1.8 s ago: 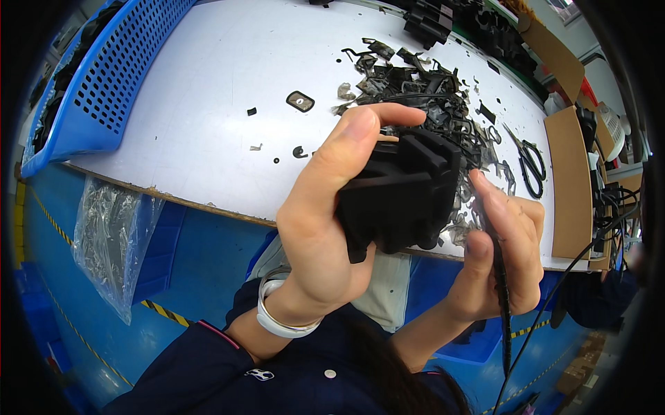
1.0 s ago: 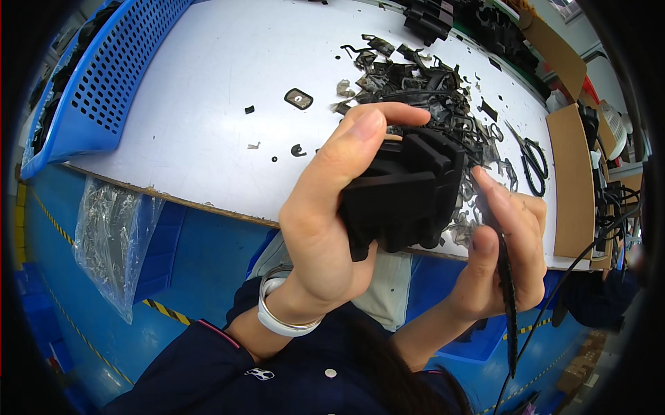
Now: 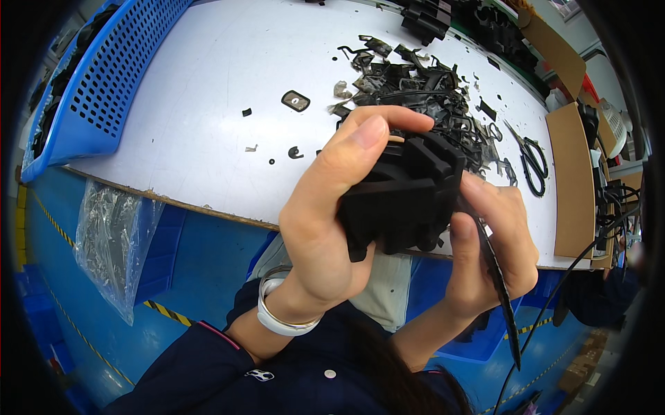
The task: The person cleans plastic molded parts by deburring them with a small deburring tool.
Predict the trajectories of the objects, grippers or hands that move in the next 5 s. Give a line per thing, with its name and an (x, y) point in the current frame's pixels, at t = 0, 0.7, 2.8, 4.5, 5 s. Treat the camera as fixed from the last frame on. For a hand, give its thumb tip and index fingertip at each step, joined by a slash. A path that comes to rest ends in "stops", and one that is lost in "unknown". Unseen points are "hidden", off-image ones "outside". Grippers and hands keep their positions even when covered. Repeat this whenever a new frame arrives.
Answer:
left hand: (366, 118)/(422, 116) (365, 120)/(422, 119) (327, 121)/(419, 126) (360, 126)/(421, 128) (359, 127)/(424, 130)

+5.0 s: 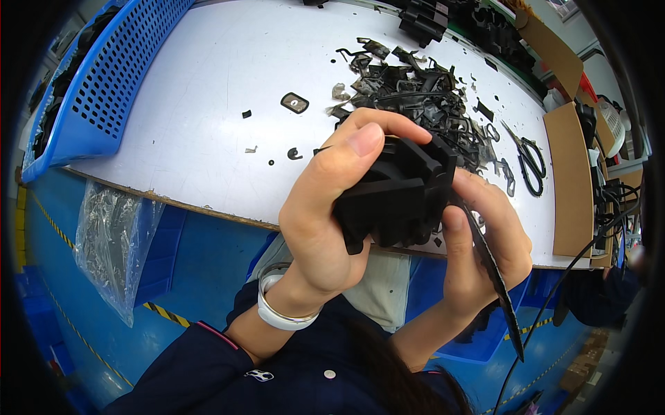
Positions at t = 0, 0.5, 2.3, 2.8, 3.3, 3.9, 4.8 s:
deburring knife with black taped handle: (494, 270) (493, 270) (493, 270) (492, 271) (493, 271) (494, 270) (525, 257)

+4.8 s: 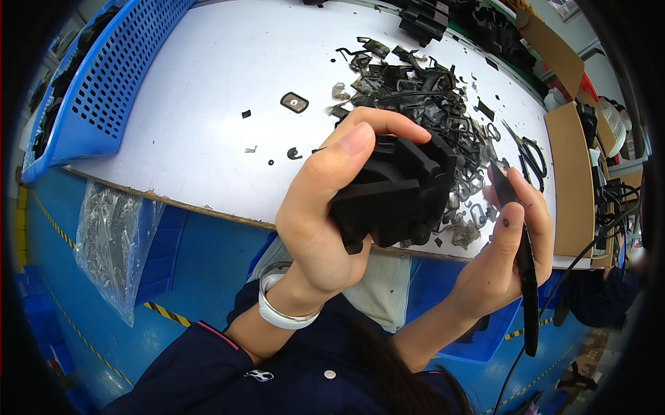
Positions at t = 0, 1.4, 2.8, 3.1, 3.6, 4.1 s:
deburring knife with black taped handle: (526, 257) (509, 285) (508, 322) (509, 311) (513, 298) hidden
left hand: (349, 131)/(420, 135) (362, 133)/(425, 143) (365, 136)/(430, 151) (363, 136)/(429, 154) (357, 130)/(425, 151) (357, 132)/(427, 151)
right hand: (496, 201)/(510, 175) (439, 204)/(459, 189) (413, 249)/(439, 222) (407, 244)/(433, 221) (405, 240)/(432, 218) unknown

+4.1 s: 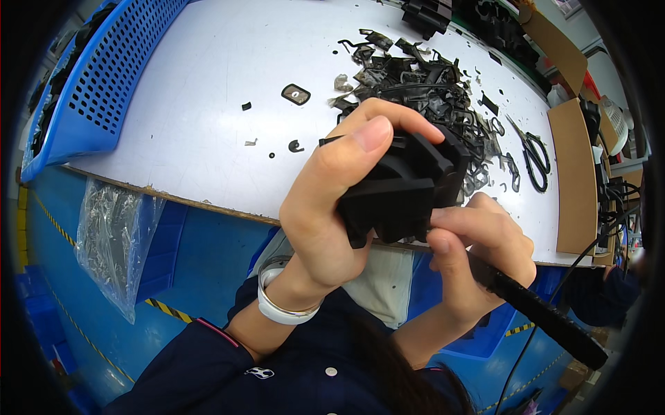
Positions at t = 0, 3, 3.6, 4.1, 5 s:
deburring knife with black taped handle: hidden (524, 290) (525, 281) (537, 277) (554, 270)
left hand: (360, 122)/(431, 143) (374, 122)/(436, 139) (370, 120)/(436, 144) (371, 122)/(436, 140) (367, 126)/(432, 149)

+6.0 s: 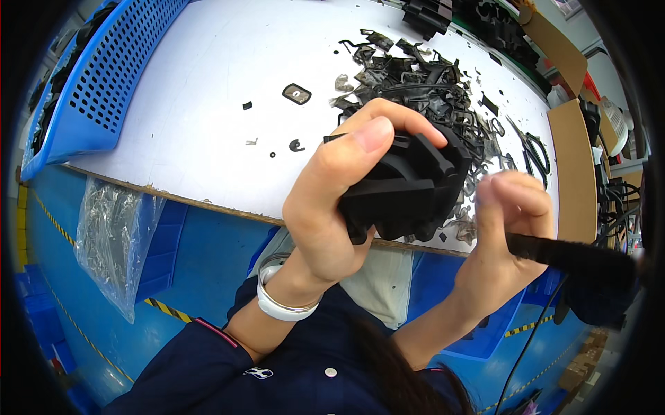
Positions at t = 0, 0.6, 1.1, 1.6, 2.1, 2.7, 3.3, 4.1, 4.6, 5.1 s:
black molded plastic part: (404, 185) (404, 183) (405, 184) (405, 184) (406, 185) (417, 197) stops
deburring knife with black taped handle: (556, 254) (550, 259) (547, 283) (546, 284) (541, 281) (538, 280) (554, 260) (560, 250) (562, 262) (563, 285)
left hand: (365, 125)/(432, 147) (367, 125)/(433, 146) (370, 127)/(435, 148) (371, 124)/(437, 145) (370, 125)/(436, 146) (424, 155)/(456, 168) (421, 156)/(453, 166) (414, 148)/(450, 161) stops
right hand: (494, 194)/(496, 190) (499, 187)/(527, 142) (542, 208)/(521, 178) (559, 213)/(537, 153) (549, 203)/(512, 143) (507, 189)/(477, 151) (535, 192)/(519, 150) (505, 190)/(510, 161) (521, 185)/(535, 153) (574, 235)/(530, 162)

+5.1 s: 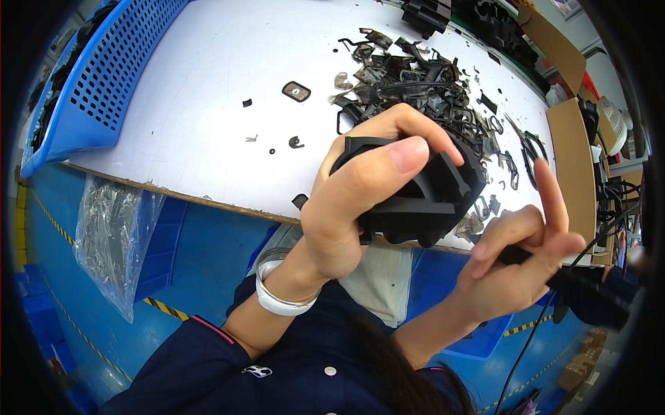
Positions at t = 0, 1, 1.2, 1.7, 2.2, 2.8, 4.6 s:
black molded plastic part: (412, 190) (407, 182) (407, 182) (399, 176) (410, 182) stops
deburring knife with black taped handle: (563, 281) (483, 276) (485, 278) (478, 288) (498, 278) (501, 278) (502, 274)
left hand: (414, 146)/(451, 158) (373, 127)/(439, 144) (374, 129)/(440, 145) (353, 120)/(427, 141) (379, 131)/(440, 145) (384, 133)/(443, 149) (381, 128)/(440, 145)
right hand: (573, 230)/(530, 159) (431, 241)/(467, 215) (432, 243)/(466, 218) (433, 228)/(454, 207) (464, 227)/(478, 206) (469, 228)/(483, 205) (470, 225)/(479, 199)

